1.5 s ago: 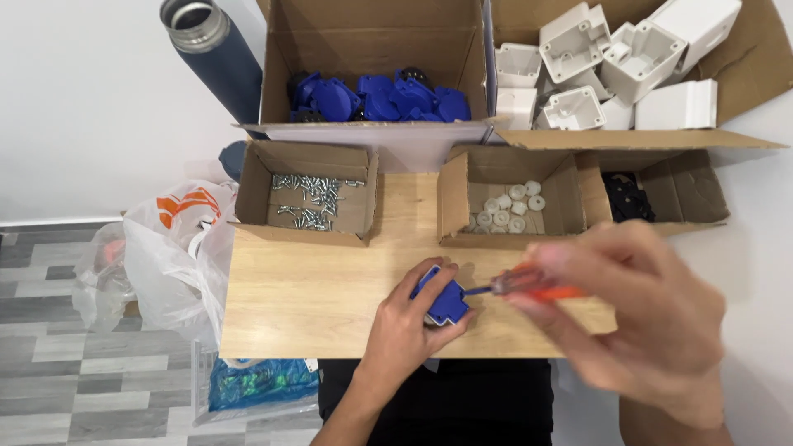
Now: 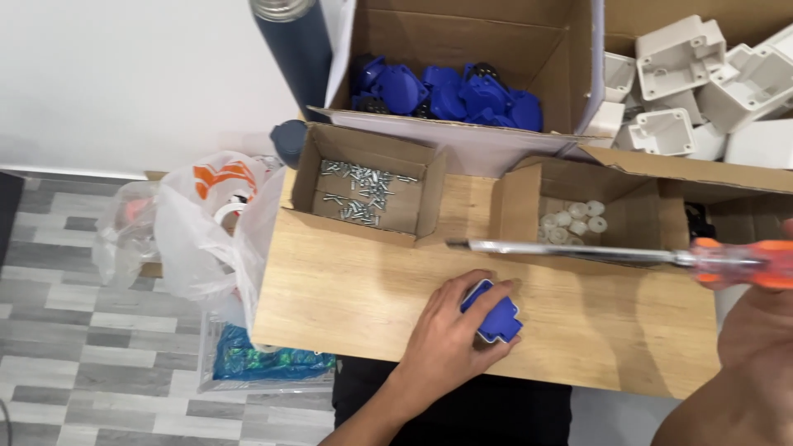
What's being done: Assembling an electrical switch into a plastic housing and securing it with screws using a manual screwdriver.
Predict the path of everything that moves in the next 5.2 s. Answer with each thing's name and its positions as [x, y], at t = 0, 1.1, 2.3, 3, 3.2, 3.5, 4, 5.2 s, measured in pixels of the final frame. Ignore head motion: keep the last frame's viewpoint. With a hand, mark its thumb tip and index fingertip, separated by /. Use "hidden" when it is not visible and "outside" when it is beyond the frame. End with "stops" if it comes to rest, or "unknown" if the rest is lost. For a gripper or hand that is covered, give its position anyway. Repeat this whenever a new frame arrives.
orange-handled screwdriver: [694, 259] [467, 200] [567, 367] [561, 390] [567, 395] [586, 406] [693, 404] [658, 356]
small silver screw: hidden hidden [434, 346] [419, 352] [425, 360] [443, 387] [495, 373] [562, 342]
left hand: [518, 335]/[513, 285] [515, 337]/[512, 288] [447, 354]/[460, 339] [427, 357]/[432, 351] [429, 363]/[436, 358] [443, 391]/[449, 385] [485, 360]/[501, 314] [529, 341]/[515, 300]
right hand: outside/[761, 251] [500, 219]/[518, 185] [632, 388]/[654, 367] [602, 417]/[625, 402] [607, 431]/[628, 407] [641, 428]/[661, 410] [783, 410]/[746, 389] [771, 407]/outside

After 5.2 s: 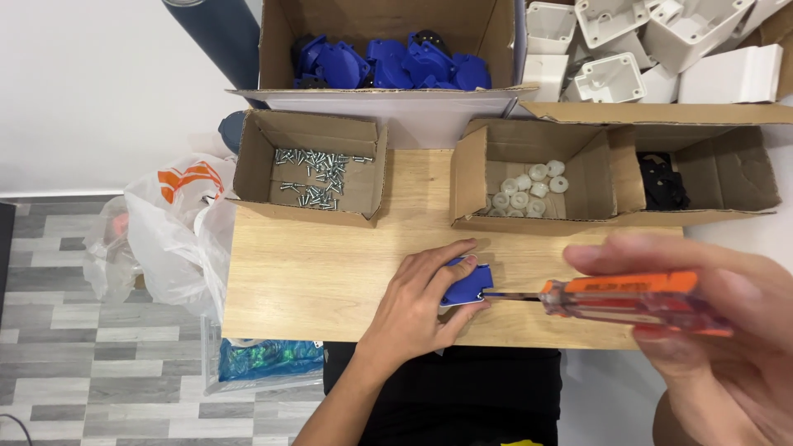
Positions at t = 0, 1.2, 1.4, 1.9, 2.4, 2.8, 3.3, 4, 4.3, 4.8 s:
orange-handled screwdriver: [570, 297] [565, 295] [568, 306] [565, 300] [571, 306] [563, 302] [563, 301] [558, 306] stops
right hand: [677, 334]/[720, 274] [631, 317]/[665, 252] [570, 342]/[652, 284] [591, 318]/[666, 281] [639, 330]/[664, 268] [590, 319]/[603, 286] [572, 329]/[632, 280] [546, 333]/[621, 299] [558, 351]/[621, 287] [544, 325]/[611, 303]

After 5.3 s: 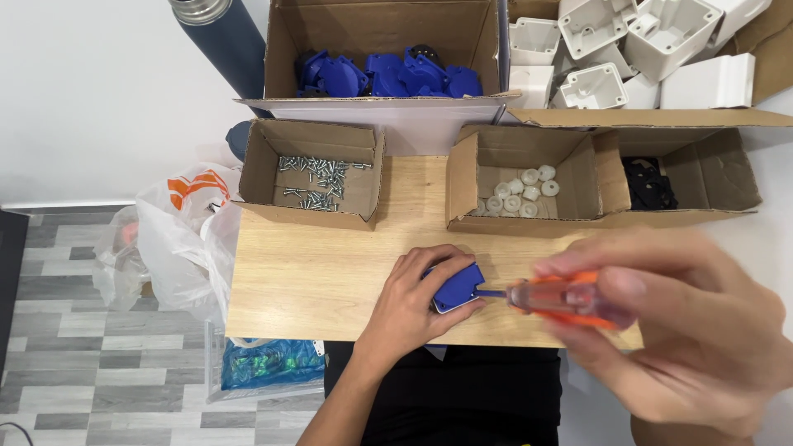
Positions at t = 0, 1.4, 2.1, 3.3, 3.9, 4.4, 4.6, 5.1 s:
orange-handled screwdriver: [535, 296] [536, 308] [530, 307] [531, 288] [525, 293] [473, 228] [455, 207] [418, 161]
white housing with blue switch cover: [455, 286] [454, 285] [454, 286] [454, 285] [455, 287] [455, 286] [444, 279] [436, 275]
left hand: [484, 304]/[472, 259] [485, 305]/[470, 259] [485, 303]/[471, 260] [483, 297]/[467, 257] [483, 297]/[465, 260] [480, 305]/[467, 265] [467, 301]/[456, 257] [460, 287]/[444, 246]
right hand: [554, 319]/[608, 277] [504, 332]/[576, 268] [507, 340]/[577, 249] [541, 314]/[580, 258] [546, 318]/[570, 254] unknown

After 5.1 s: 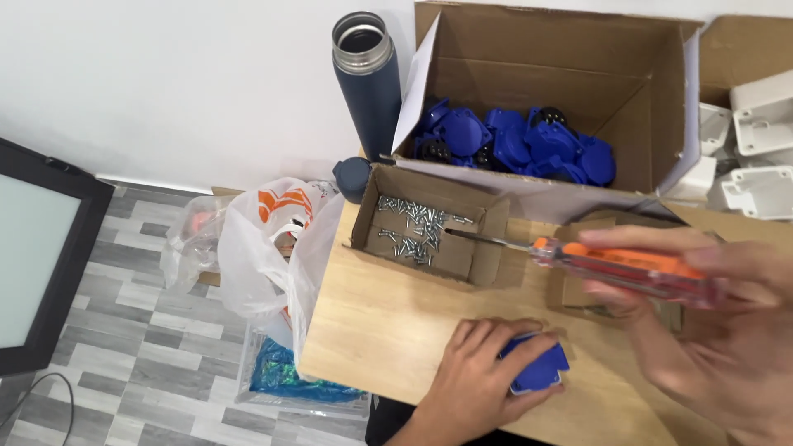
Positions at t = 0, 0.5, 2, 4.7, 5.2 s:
orange-handled screwdriver: [564, 254] [518, 226] [668, 428] hidden outside
small silver screw: hidden hidden [460, 352] [440, 386] [436, 371]
left hand: [565, 386]/[555, 337] [562, 378]/[553, 333] [468, 409]/[456, 346] [426, 376]/[436, 376] [430, 382]/[441, 381]
right hand: [600, 279]/[622, 249] [553, 248]/[595, 216] outside unknown

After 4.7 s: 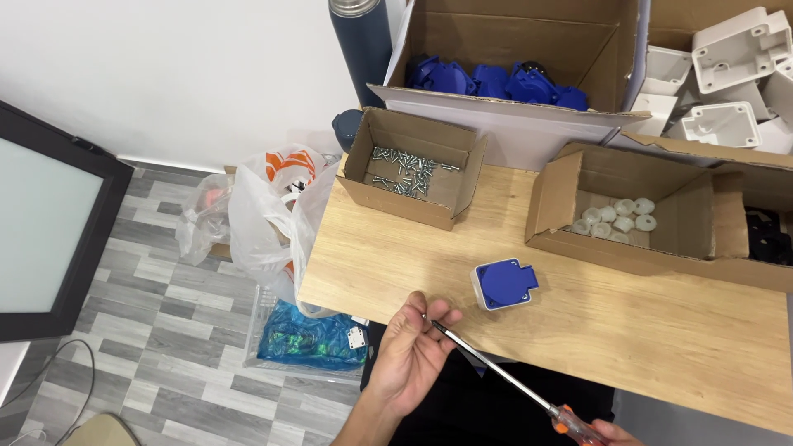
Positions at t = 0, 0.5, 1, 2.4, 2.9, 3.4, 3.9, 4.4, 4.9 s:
orange-handled screwdriver: hidden [559, 420] hidden [668, 330] [659, 314] [667, 322] [662, 323] [657, 329] [658, 316]
white housing with blue switch cover: [504, 284] [504, 284] [504, 284] [522, 298] stops
small silver screw: [425, 317] [428, 320] [464, 370] [546, 303] [560, 302] [573, 317] [564, 313] stops
left hand: [413, 308]/[423, 310] [416, 312]/[427, 314] [469, 373]/[457, 354] [547, 325]/[550, 274] [546, 326]/[555, 279] [553, 323]/[559, 276] stops

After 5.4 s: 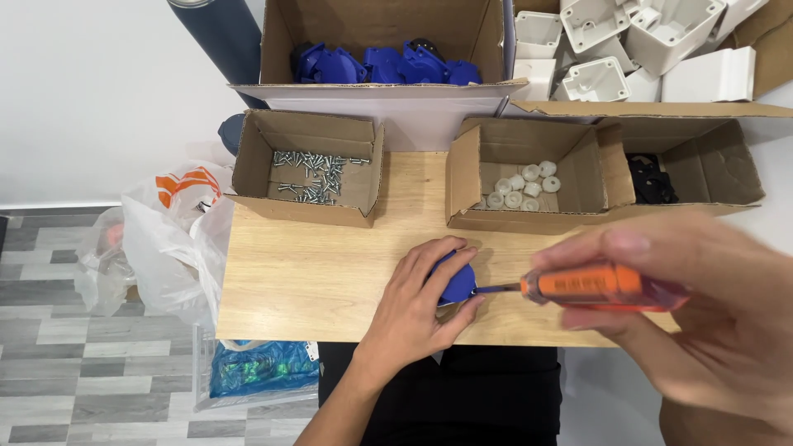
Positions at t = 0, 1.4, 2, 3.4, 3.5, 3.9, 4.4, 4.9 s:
small silver screw: [473, 291] [479, 302] stops
right hand: [580, 308]/[607, 231] [545, 301]/[598, 241] [548, 310]/[592, 238] [595, 307]/[596, 233] [567, 312]/[604, 239] [594, 300]/[598, 226] [563, 302]/[586, 239] [554, 308]/[580, 240]

